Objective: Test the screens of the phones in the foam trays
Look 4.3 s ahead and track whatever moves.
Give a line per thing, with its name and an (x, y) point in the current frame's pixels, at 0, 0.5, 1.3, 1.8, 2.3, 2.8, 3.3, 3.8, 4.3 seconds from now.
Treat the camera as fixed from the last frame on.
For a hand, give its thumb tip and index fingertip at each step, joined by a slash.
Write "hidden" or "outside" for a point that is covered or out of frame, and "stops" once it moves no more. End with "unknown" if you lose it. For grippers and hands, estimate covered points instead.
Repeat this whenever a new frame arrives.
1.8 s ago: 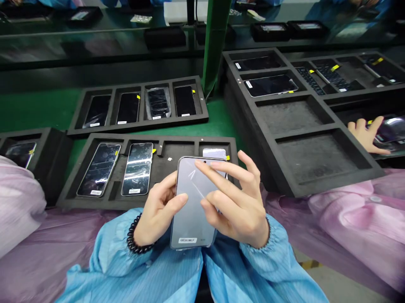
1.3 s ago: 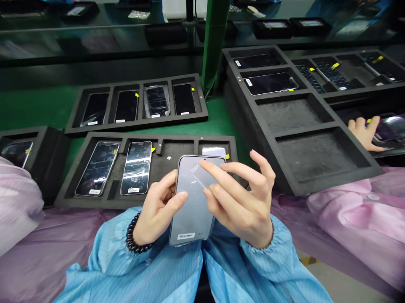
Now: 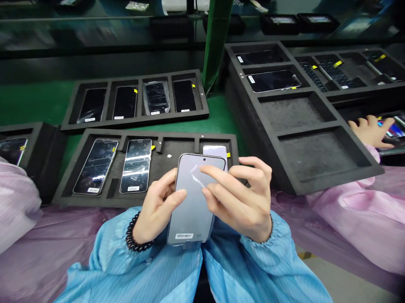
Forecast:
smartphone with wrinkled clear film: (194, 199) (192, 197) (202, 193) (201, 191) (192, 183) (181, 174) (179, 167) stops
left hand: (188, 187)/(195, 177) (185, 184)/(189, 177) (196, 171)/(202, 166) (192, 170)/(201, 163) (188, 171)/(190, 160) (175, 163)/(175, 156) (171, 158)/(170, 164) (157, 216)/(167, 193) (161, 218)/(168, 188)
right hand: (207, 184)/(210, 195) (210, 188)/(213, 201) (212, 144)/(190, 147) (197, 153)/(187, 141) (212, 176)/(204, 161) (222, 210)/(214, 225) (233, 201)/(227, 208) (216, 206)/(209, 195) (215, 209)/(208, 195)

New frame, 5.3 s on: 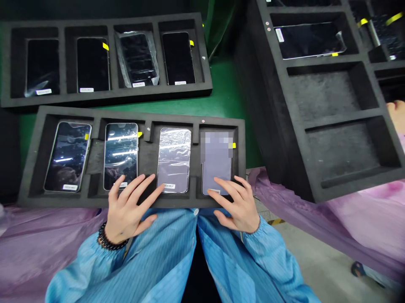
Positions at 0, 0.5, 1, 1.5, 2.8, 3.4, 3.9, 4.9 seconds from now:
black foam tray with four phones: (146, 158) (146, 158) (146, 158) (146, 158) (147, 159) (166, 152) stops
left hand: (157, 216)/(162, 185) (158, 216)/(163, 185) (156, 213)/(161, 185) (156, 214)/(161, 185) (49, 149)/(30, 130) (95, 165)/(45, 152) (108, 163)/(60, 141) (76, 216)/(91, 200)
right hand: (216, 209)/(208, 192) (217, 210)/(210, 192) (217, 209)/(210, 193) (218, 211)/(210, 193) (220, 199)/(215, 181) (172, 152)/(164, 146) (169, 151)/(154, 147) (145, 181)/(139, 179)

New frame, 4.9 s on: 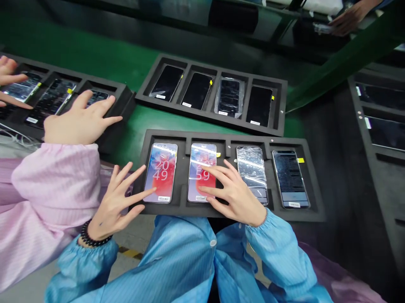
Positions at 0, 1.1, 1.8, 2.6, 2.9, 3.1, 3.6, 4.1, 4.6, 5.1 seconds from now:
left hand: (141, 197)/(157, 189) (139, 190)/(155, 186) (155, 167)/(162, 150) (152, 162)/(159, 146) (150, 162)/(156, 148) (154, 161)/(159, 146) (161, 161)/(168, 144) (163, 162)/(170, 146) (146, 177)/(157, 162) (152, 179)/(162, 160)
right hand: (208, 195)/(199, 190) (210, 178)/(210, 181) (210, 169)/(207, 156) (196, 160)/(195, 148) (206, 161)/(205, 148) (213, 160)/(212, 147) (215, 160)/(214, 148) (213, 168)/(210, 162) (199, 177)/(196, 167) (198, 185)/(193, 173)

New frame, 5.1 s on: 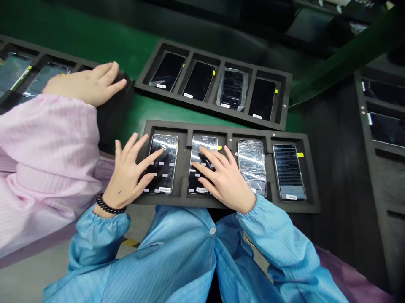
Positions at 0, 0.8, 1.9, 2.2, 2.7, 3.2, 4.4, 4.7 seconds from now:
left hand: (153, 170)/(163, 151) (144, 179)/(156, 162) (142, 192)/(158, 173) (146, 193)/(158, 173) (139, 204)/(152, 179) (148, 180)/(145, 150) (143, 160)/(153, 147) (166, 153)/(174, 141)
right hand: (199, 177)/(195, 165) (216, 186)/(209, 176) (195, 202)/(189, 192) (204, 202)/(198, 192) (205, 206)/(198, 193) (210, 205)/(206, 195) (206, 172)/(201, 161) (207, 151)/(204, 143)

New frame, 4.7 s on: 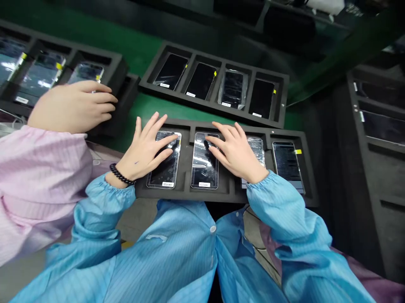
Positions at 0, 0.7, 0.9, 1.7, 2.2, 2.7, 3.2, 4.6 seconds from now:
left hand: (170, 148)/(178, 138) (174, 147)/(180, 137) (168, 146)/(171, 136) (160, 145)/(164, 137) (158, 161)/(157, 147) (161, 158)/(158, 143) (163, 149)/(159, 136) (155, 203)/(152, 182)
right hand: (210, 147)/(206, 140) (200, 144)/(197, 138) (205, 144)/(202, 138) (219, 146)/(218, 141) (219, 161)/(218, 154) (217, 162)/(216, 153) (215, 165)/(216, 156) (219, 197)/(216, 190)

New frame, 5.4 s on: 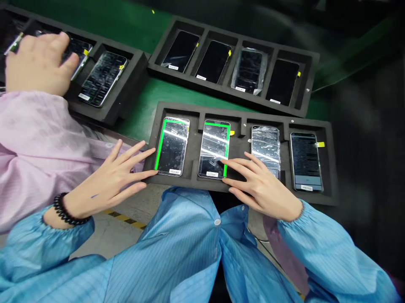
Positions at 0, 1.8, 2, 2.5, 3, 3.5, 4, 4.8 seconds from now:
left hand: (145, 182)/(157, 173) (128, 133)/(154, 114) (130, 129)/(153, 111) (131, 131)/(153, 111) (131, 131)/(152, 111) (131, 131)/(153, 112) (129, 131)/(153, 111) (127, 132)/(152, 111)
right hand: (230, 188)/(222, 182) (183, 186)/(179, 175) (164, 184)/(162, 175) (160, 182)/(160, 175) (157, 182)/(158, 174) (157, 178)/(156, 170) stops

